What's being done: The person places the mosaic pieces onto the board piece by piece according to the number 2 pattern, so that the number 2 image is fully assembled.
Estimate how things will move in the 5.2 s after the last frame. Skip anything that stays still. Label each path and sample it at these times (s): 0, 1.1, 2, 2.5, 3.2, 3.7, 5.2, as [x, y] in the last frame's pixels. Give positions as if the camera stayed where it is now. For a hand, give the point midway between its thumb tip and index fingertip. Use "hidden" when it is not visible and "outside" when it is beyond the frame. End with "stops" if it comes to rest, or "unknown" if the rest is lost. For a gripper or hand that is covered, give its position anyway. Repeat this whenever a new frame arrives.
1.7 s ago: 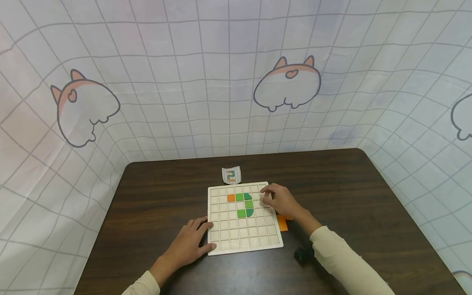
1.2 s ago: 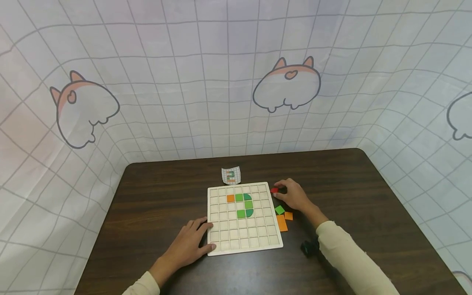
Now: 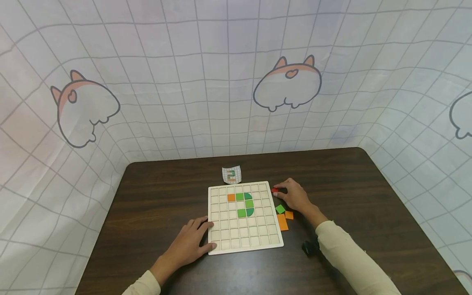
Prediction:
red quarter-circle mosaic piece: [275, 190] [276, 188] [266, 193] [258, 199] [251, 202] [244, 207] [235, 212]
right hand: [272, 189] [272, 187] [263, 193] [255, 198] [247, 201] [242, 205] [233, 211]

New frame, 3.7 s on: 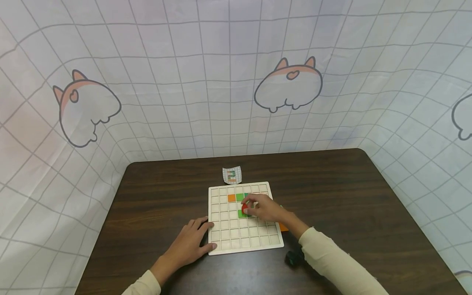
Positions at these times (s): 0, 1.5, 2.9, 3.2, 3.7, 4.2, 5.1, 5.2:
red quarter-circle mosaic piece: [245, 207] [235, 213] stops
right hand: [242, 206] [233, 211] [232, 212] [232, 212] [232, 211] [246, 204] [277, 207] [277, 207]

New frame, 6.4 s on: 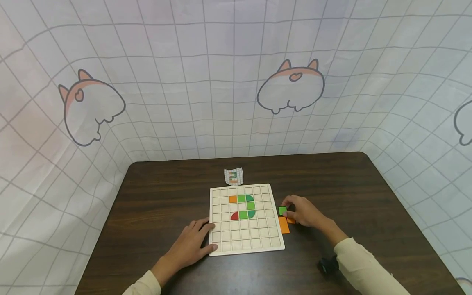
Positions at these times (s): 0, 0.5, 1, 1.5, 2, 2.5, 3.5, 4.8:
light green square mosaic piece: [282, 211] [284, 210] [284, 205] [276, 209] [268, 214] [259, 217] [246, 221] [237, 225]
right hand: [281, 208] [280, 206] [278, 203] [272, 209] [265, 214] [256, 216] [243, 219] [236, 223]

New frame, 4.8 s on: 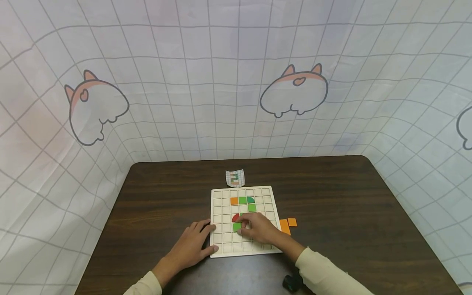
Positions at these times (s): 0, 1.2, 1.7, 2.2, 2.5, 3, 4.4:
right hand: [236, 225] [234, 224] [235, 224] [236, 223] [235, 223] [236, 224] [287, 218]

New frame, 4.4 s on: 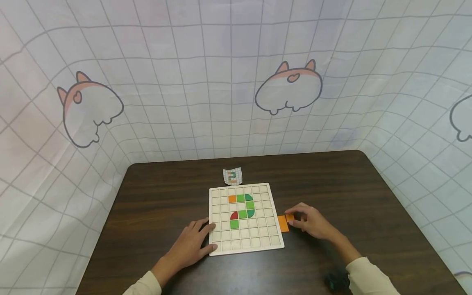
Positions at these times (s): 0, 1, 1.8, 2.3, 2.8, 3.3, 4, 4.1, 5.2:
orange square mosaic piece: [290, 217] [291, 216] [289, 214] [276, 217] [266, 220] [255, 223] [243, 228] [242, 229] [235, 234]
right hand: [284, 215] [288, 215] [284, 211] [273, 215] [264, 218] [254, 221] [242, 226] [241, 226] [234, 231]

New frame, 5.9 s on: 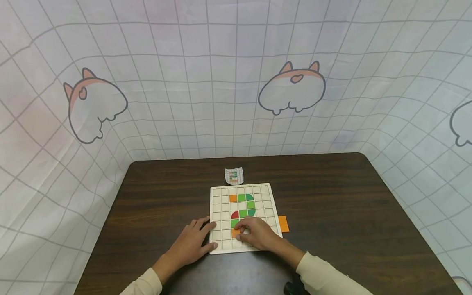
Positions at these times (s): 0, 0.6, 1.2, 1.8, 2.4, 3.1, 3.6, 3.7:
right hand: [235, 230] [235, 230] [250, 222] [280, 226] stops

